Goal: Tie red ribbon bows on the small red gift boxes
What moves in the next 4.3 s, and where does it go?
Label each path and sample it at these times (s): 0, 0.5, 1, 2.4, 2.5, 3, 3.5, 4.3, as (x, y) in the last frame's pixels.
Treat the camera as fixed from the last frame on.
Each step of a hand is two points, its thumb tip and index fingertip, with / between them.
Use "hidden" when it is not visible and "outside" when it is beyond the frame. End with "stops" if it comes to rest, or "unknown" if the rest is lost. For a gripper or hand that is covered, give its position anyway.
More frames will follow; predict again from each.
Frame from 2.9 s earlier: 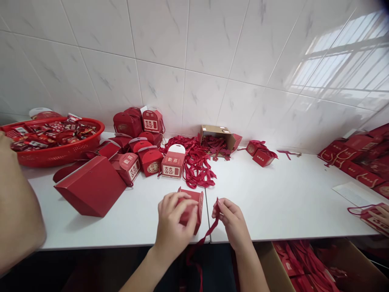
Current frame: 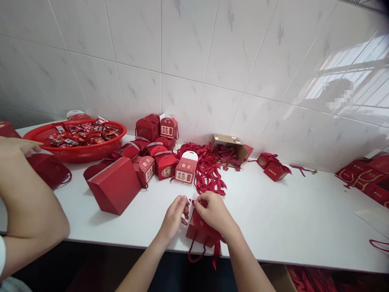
small red gift box: (204, 225) (208, 225) (208, 225) (208, 225) (208, 225) (208, 225) (208, 225) (212, 226)
red ribbon: (214, 239) (187, 205) (223, 216) (237, 192) (236, 191) (222, 183) (211, 193) (211, 215)
left hand: (189, 198)/(189, 207) (165, 205)/(158, 212) (196, 205)/(192, 213) (219, 173)/(216, 170) (219, 173)/(216, 171) (224, 191)/(215, 184) (208, 183)/(211, 175) (196, 210)/(195, 224)
right hand: (196, 203)/(194, 210) (233, 218)/(228, 212) (230, 219)/(231, 216) (254, 178)/(249, 176) (252, 177)/(246, 176) (227, 187)/(218, 187) (230, 198)/(218, 194) (228, 219)/(227, 206)

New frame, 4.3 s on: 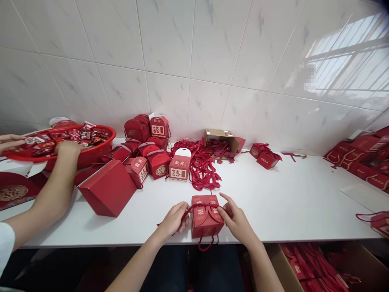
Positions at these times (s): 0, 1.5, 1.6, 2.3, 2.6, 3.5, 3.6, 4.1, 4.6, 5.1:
small red gift box: (205, 216) (206, 230) (206, 233) (204, 233) (229, 199) (259, 157) stops
red ribbon: (205, 206) (203, 218) (204, 221) (199, 222) (227, 191) (259, 148) stops
small red gift box: (179, 166) (179, 166) (179, 166) (179, 166) (182, 162) (173, 202) stops
red ribbon: hidden hidden hidden hidden hidden (198, 194) (200, 218) (221, 238) outside (186, 255)
red ribbon: hidden hidden hidden hidden hidden hidden hidden (187, 242) outside outside
left hand: (190, 203)/(191, 217) (190, 217)/(194, 220) (192, 217)/(194, 222) (189, 187)/(193, 181) (191, 171)/(185, 160) (182, 225)/(184, 198) (199, 227)/(203, 218) (173, 221)/(175, 230) (180, 282)/(190, 270) (161, 243)/(157, 268)
right hand: (221, 208)/(219, 196) (226, 220)/(226, 222) (227, 220)/(227, 220) (212, 255)/(204, 219) (229, 209)/(234, 191) (205, 202)/(202, 201) (205, 224)/(202, 229) (234, 229)/(241, 251) outside (208, 266)/(217, 284)

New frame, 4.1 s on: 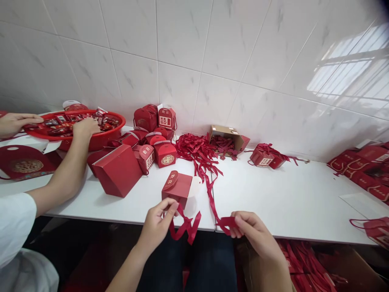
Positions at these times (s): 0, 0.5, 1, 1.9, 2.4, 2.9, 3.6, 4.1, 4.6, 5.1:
red ribbon: (221, 221) (222, 272) (188, 233) (210, 238) (211, 186) (204, 187) (199, 188) (193, 190) (197, 190) (198, 191)
red ribbon: (185, 227) (160, 281) stops
left hand: (177, 203)/(178, 212) (183, 251)/(191, 245) (167, 220)/(162, 240) (157, 260)/(158, 273) (202, 196)/(198, 184) (187, 186)/(183, 182) (187, 187)/(182, 182) (189, 188)/(192, 180) (192, 189)/(196, 182) (193, 191)/(199, 183)
right hand: (233, 214)/(238, 234) (260, 276)/outside (207, 244)/(214, 260) (269, 211)/(268, 204) (214, 191)/(213, 188) (209, 198)/(207, 195) (203, 199)/(201, 197) (193, 195)/(192, 194) stops

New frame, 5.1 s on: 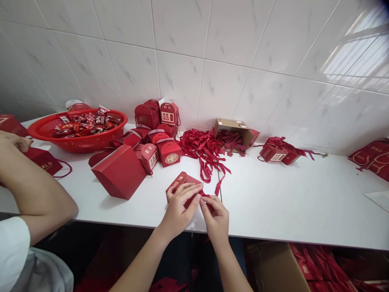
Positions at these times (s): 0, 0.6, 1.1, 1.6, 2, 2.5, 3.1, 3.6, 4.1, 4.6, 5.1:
small red gift box: (185, 189) (193, 211) (193, 209) (196, 214) (195, 220) (195, 219) (194, 218) (193, 218) (193, 220) (192, 221) (196, 215)
red ribbon: (204, 195) (196, 230) (235, 224) (199, 190) (194, 195) (186, 196) (187, 193) (196, 192) (185, 197) (183, 197) (176, 195)
left hand: (200, 196)/(206, 186) (198, 204)/(204, 185) (189, 202)/(193, 187) (178, 193)/(177, 188) (178, 198)/(175, 189) (178, 199)/(176, 191) (179, 199)/(184, 189) (184, 197)/(184, 191) (181, 198)/(181, 188) (180, 201)/(182, 191) (157, 204)/(156, 197)
right hand: (201, 201)/(198, 199) (202, 201)/(202, 186) (282, 228)/(277, 223) (199, 189)/(197, 194) (188, 192)/(194, 202) (187, 187)/(193, 199) (184, 187)/(189, 197) (186, 188)/(200, 194) (181, 192)/(196, 197) (181, 193)/(194, 197) (249, 206)/(251, 199)

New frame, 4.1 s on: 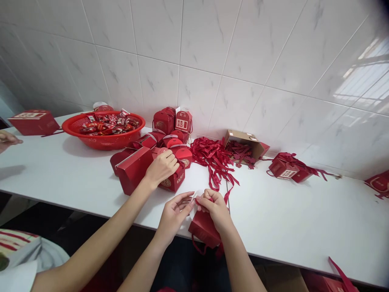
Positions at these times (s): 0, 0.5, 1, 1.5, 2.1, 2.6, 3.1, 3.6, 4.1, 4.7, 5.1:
small red gift box: (205, 225) (205, 226) (209, 222) (209, 222) (209, 222) (209, 222) (209, 222) (209, 222) (209, 222) (209, 233) (220, 234)
red ribbon: (199, 202) (198, 202) (188, 199) (222, 211) (250, 199) (231, 184) (223, 202) (224, 193) (215, 213) (213, 229) (224, 215)
left hand: (195, 202)/(194, 193) (195, 205)/(196, 195) (170, 206)/(168, 199) (197, 204)/(199, 217) (212, 178)/(212, 172) (231, 187)/(228, 199) (205, 166)/(207, 197) (211, 202)/(213, 190) (160, 212)/(159, 210) (189, 223)/(185, 228) (217, 216)/(220, 221)
right hand: (197, 197)/(210, 203) (196, 197)/(208, 203) (266, 217)/(267, 211) (237, 226)/(231, 250) (264, 190)/(256, 186) (230, 190)/(224, 186) (238, 204)/(224, 204) (244, 204)/(233, 196) (274, 231)/(281, 228) (236, 234)/(237, 239) (237, 217)/(233, 225)

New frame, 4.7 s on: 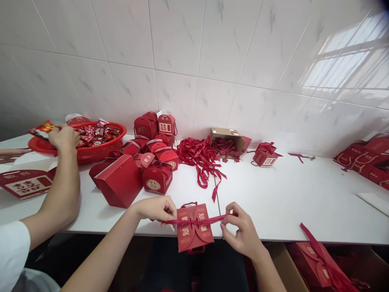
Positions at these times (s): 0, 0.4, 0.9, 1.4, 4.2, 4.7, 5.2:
small red gift box: (194, 228) (203, 226) (204, 205) (202, 220) (271, 165) hidden hidden
red ribbon: (194, 222) (203, 207) (205, 208) (204, 208) (274, 158) hidden hidden
small red gift box with gold emblem: (157, 178) (157, 178) (157, 178) (157, 178) (157, 178) (159, 178) (180, 204)
left hand: (176, 223)/(173, 228) (200, 211)/(204, 214) (198, 211)/(208, 206) (200, 209)/(204, 215) (175, 268)/(170, 285) (161, 172)/(155, 163) (171, 179)/(171, 180)
right hand: (221, 224)/(223, 229) (218, 207)/(215, 216) (205, 210)/(205, 213) (211, 215)/(213, 218) (264, 221)/(264, 217) unknown

